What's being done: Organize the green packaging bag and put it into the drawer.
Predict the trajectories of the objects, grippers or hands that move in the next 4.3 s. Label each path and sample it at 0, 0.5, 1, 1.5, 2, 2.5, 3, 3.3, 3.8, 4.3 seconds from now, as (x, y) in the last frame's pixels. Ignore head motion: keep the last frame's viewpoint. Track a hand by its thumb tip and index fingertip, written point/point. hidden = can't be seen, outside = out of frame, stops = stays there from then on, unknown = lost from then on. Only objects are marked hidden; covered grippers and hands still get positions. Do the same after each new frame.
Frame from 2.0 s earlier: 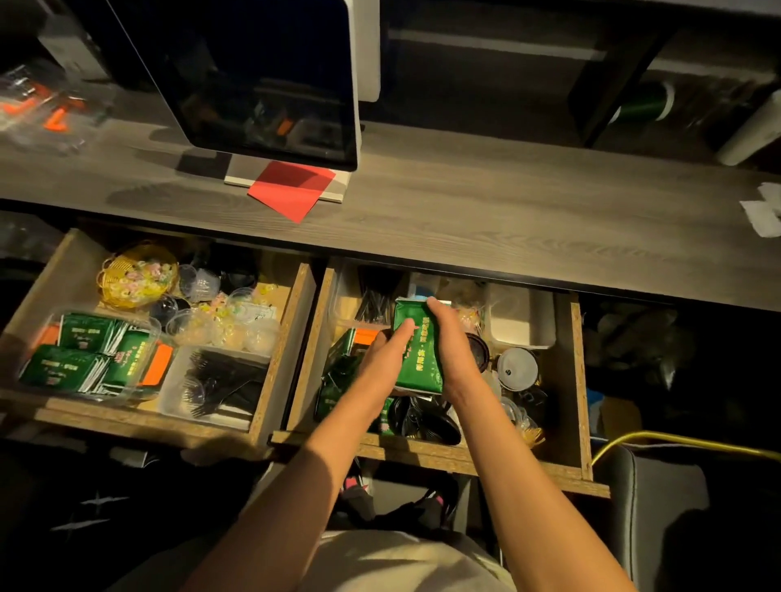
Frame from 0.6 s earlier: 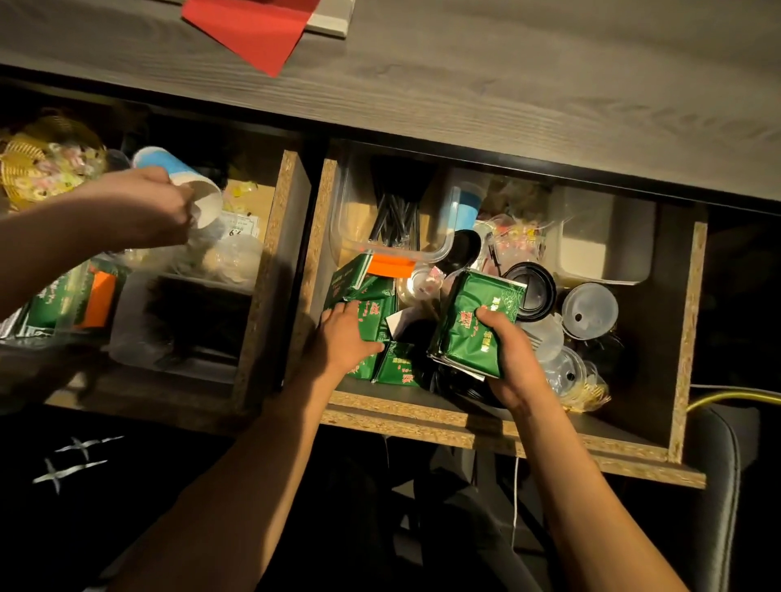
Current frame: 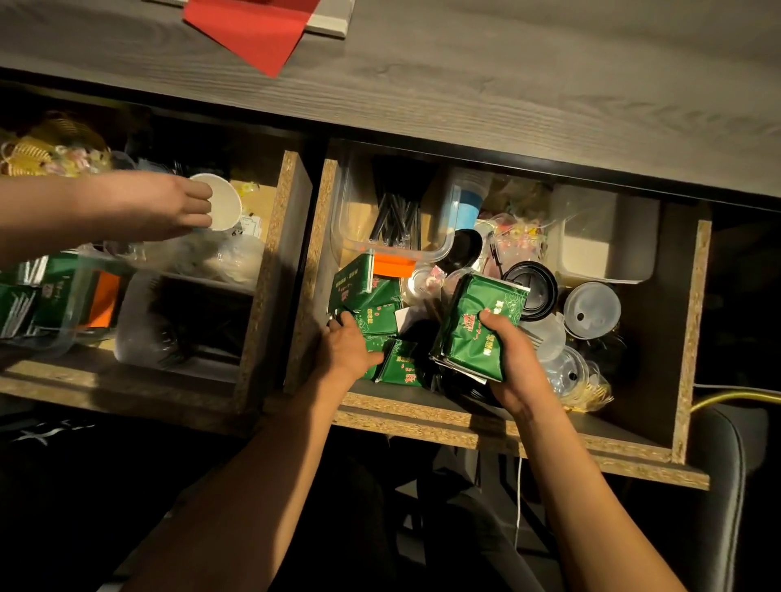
thick stack of green packets: (482, 326) (486, 327) (458, 338) (418, 328) (448, 315) (486, 297) (478, 307) (509, 304) (474, 285) (482, 293)
small bunch of green packets: (376, 317) (376, 318) (371, 322) (360, 305) (356, 306) (380, 301) (378, 287) (359, 275) (411, 299) hidden
left hand: (381, 355)/(348, 322) (386, 357)/(360, 346) (377, 308)/(348, 297) (372, 309)/(362, 297) (358, 311)/(335, 271) (386, 310)/(383, 281) (396, 302)/(359, 289) (369, 289)/(336, 276) (405, 256)/(397, 256) (466, 244)/(469, 259)
right hand: (474, 311)/(468, 311) (482, 309)/(467, 308) (453, 325)/(456, 312) (416, 317)/(401, 318) (448, 312)/(435, 310) (489, 290)/(474, 281) (486, 296)/(461, 295) (515, 293)/(497, 283) (476, 284)/(451, 274) (479, 283)/(462, 270)

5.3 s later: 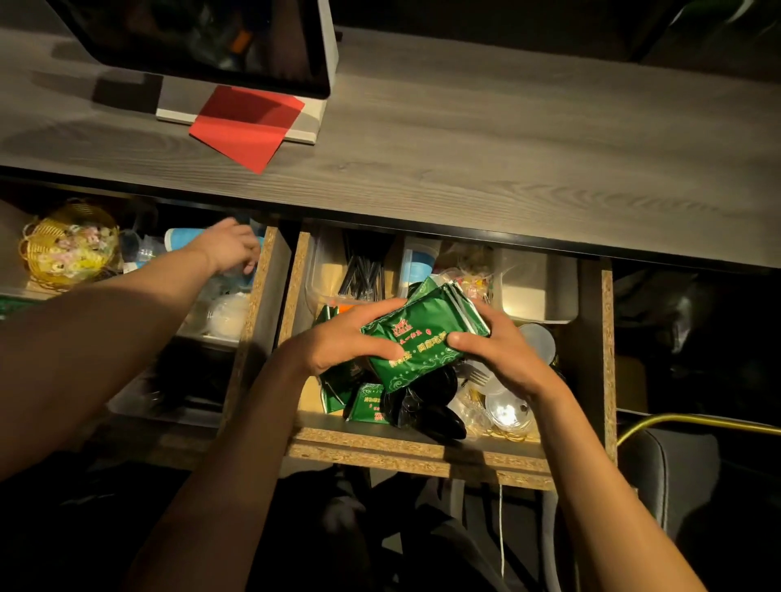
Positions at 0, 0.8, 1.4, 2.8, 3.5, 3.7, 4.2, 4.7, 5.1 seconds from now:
thick stack of green packets: (421, 333) (385, 338) (337, 365) (328, 367) (331, 377) (325, 376) (261, 369) (267, 377) (271, 378)
few green packets: hidden hidden hidden hidden hidden hidden (348, 375) (345, 356) (348, 352)
left hand: (406, 357)/(410, 306) (375, 322)/(351, 308) (333, 356)/(308, 333) (334, 354)/(329, 340) (343, 366)/(338, 353) (333, 360)/(322, 346) (263, 364)/(261, 340) (271, 370)/(268, 350) (279, 371)/(269, 352)
right hand: (446, 339)/(441, 300) (404, 342)/(393, 333) (335, 367)/(338, 363) (349, 382)/(358, 357) (333, 346)/(327, 353) (333, 349)/(318, 354) (358, 411)/(348, 378) (364, 341)/(364, 334) (348, 369)/(342, 358)

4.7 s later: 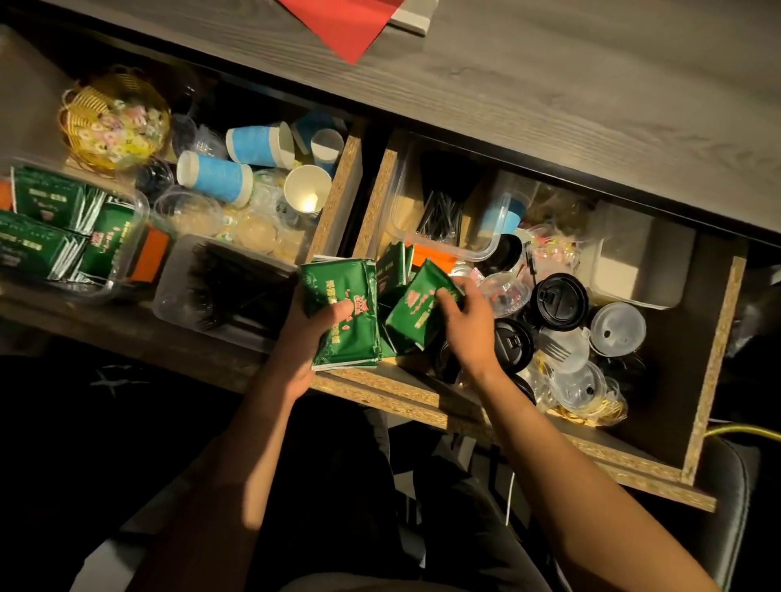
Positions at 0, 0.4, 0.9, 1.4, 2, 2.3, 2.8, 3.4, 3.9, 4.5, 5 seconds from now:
thick stack of green packets: (342, 312) (343, 314) (339, 311) (338, 314) (405, 334) (411, 337) (395, 358) (399, 348) (398, 343) (383, 341) (398, 348)
few green packets: (422, 304) (427, 301) (422, 302) (428, 308) (479, 290) (481, 289) (482, 288) (480, 287) (485, 302) stops
left hand: (354, 306)/(340, 282) (358, 309)/(340, 285) (353, 314)/(335, 285) (351, 313)/(336, 285) (431, 319)/(384, 295) (441, 346)/(424, 292) (399, 367)/(418, 314) (409, 358)/(399, 301) (398, 332)/(390, 316) (383, 344)/(375, 330) (389, 331)/(396, 301)
right hand: (443, 291)/(443, 283) (420, 319)/(413, 305) (387, 359)/(373, 312) (394, 349)/(391, 324) (449, 317)/(445, 300) (457, 314)/(450, 298) (462, 308)/(459, 293) (455, 306)/(460, 288) (415, 345)/(423, 325) (385, 343)/(404, 301) (385, 345)/(393, 318)

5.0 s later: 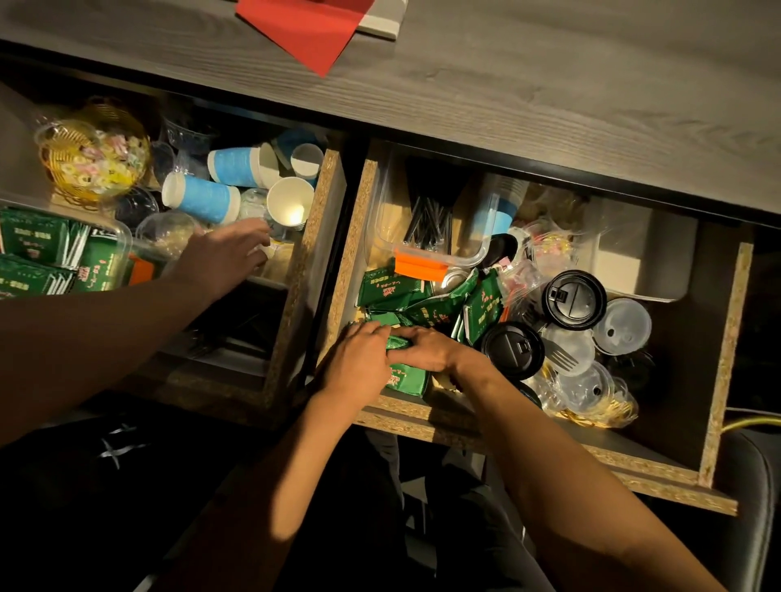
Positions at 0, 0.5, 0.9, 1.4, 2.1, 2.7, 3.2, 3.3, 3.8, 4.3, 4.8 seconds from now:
few green packets: (481, 306) (481, 306) (481, 306) (481, 306) (481, 300) (513, 304) (590, 268) (627, 259) (676, 265) (763, 219) (753, 262)
pair of green packets: (439, 305) (439, 305) (439, 305) (439, 305) (439, 305) (465, 313) (522, 282) (549, 254) (725, 246) outside hidden
left hand: (383, 346)/(388, 314) (396, 331)/(397, 320) (393, 326)/(384, 351) (371, 355)/(380, 365) (398, 321)/(398, 295) (448, 304)/(446, 295) (481, 291)/(477, 270) (493, 287)/(480, 251) (585, 239)/(594, 184) outside outside
right hand: (379, 360)/(388, 329) (414, 355)/(425, 347) (406, 370)/(426, 332) (392, 372)/(425, 333) (462, 330)/(468, 325) (514, 324)/(524, 301) (622, 293)/(628, 282) (655, 287)/(675, 284) (764, 272)/outside outside outside

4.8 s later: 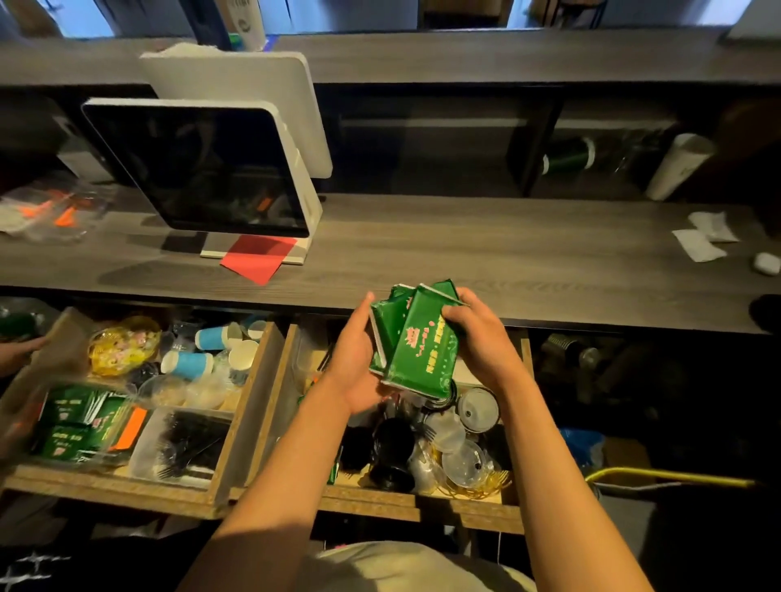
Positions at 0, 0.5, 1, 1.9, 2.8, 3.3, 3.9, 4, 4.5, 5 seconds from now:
few green packets: (416, 337) (402, 341) (367, 379) (265, 410) (261, 420) (264, 417) (278, 407) (286, 403) (293, 377) (312, 355)
loose bunch of green packets: (306, 404) (306, 404) (306, 404) (306, 404) (305, 402) (308, 410) (333, 361) (334, 356) (330, 372) (350, 339)
left hand: (374, 296)/(427, 316) (396, 345)/(401, 321) (376, 366)/(375, 364) (262, 406)/(270, 394) (253, 398)/(263, 399) (257, 394)/(269, 402) (269, 375)/(278, 391) (274, 370)/(285, 390) (284, 357)/(304, 358) (313, 338)/(324, 347)
right hand: (441, 312)/(431, 303) (423, 318)/(418, 320) (378, 336)/(381, 333) (315, 410)/(325, 399) (310, 417)/(316, 405) (309, 427)/(309, 423) (336, 371)/(339, 371) (339, 362)/(347, 360) (332, 374)/(343, 378) (333, 337)/(377, 350)

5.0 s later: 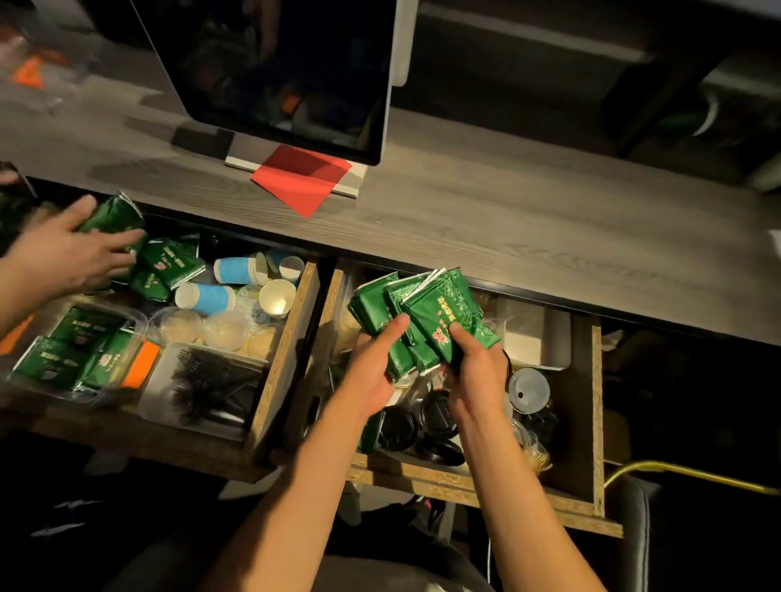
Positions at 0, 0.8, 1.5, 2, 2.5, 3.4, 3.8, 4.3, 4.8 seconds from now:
few green packets: (381, 320) (410, 324) (421, 322) (405, 338) (385, 356) (311, 363) (306, 368) (303, 366) (309, 369)
loose bunch of green packets: (444, 315) (464, 311) (499, 293) (442, 336) (394, 351) hidden hidden hidden hidden
thin bunch of green packets: (359, 366) (359, 366) (359, 366) (359, 366) (359, 366) (359, 366) (344, 360) (343, 363) (373, 344)
left hand: (415, 316)/(403, 316) (416, 304)/(436, 310) (433, 347)/(444, 330) (419, 314)/(429, 324) (372, 332)/(383, 344) (316, 347)/(308, 354) (312, 362)/(307, 360) (306, 347)/(297, 355) (314, 352)/(305, 353)
right hand: (438, 316)/(464, 328) (477, 304)/(483, 289) (502, 288)/(491, 283) (437, 321)/(429, 320) (393, 338)/(389, 329) (372, 373)/(373, 364) (356, 376)/(371, 365) (361, 379)/(368, 377) (377, 359)/(384, 343)

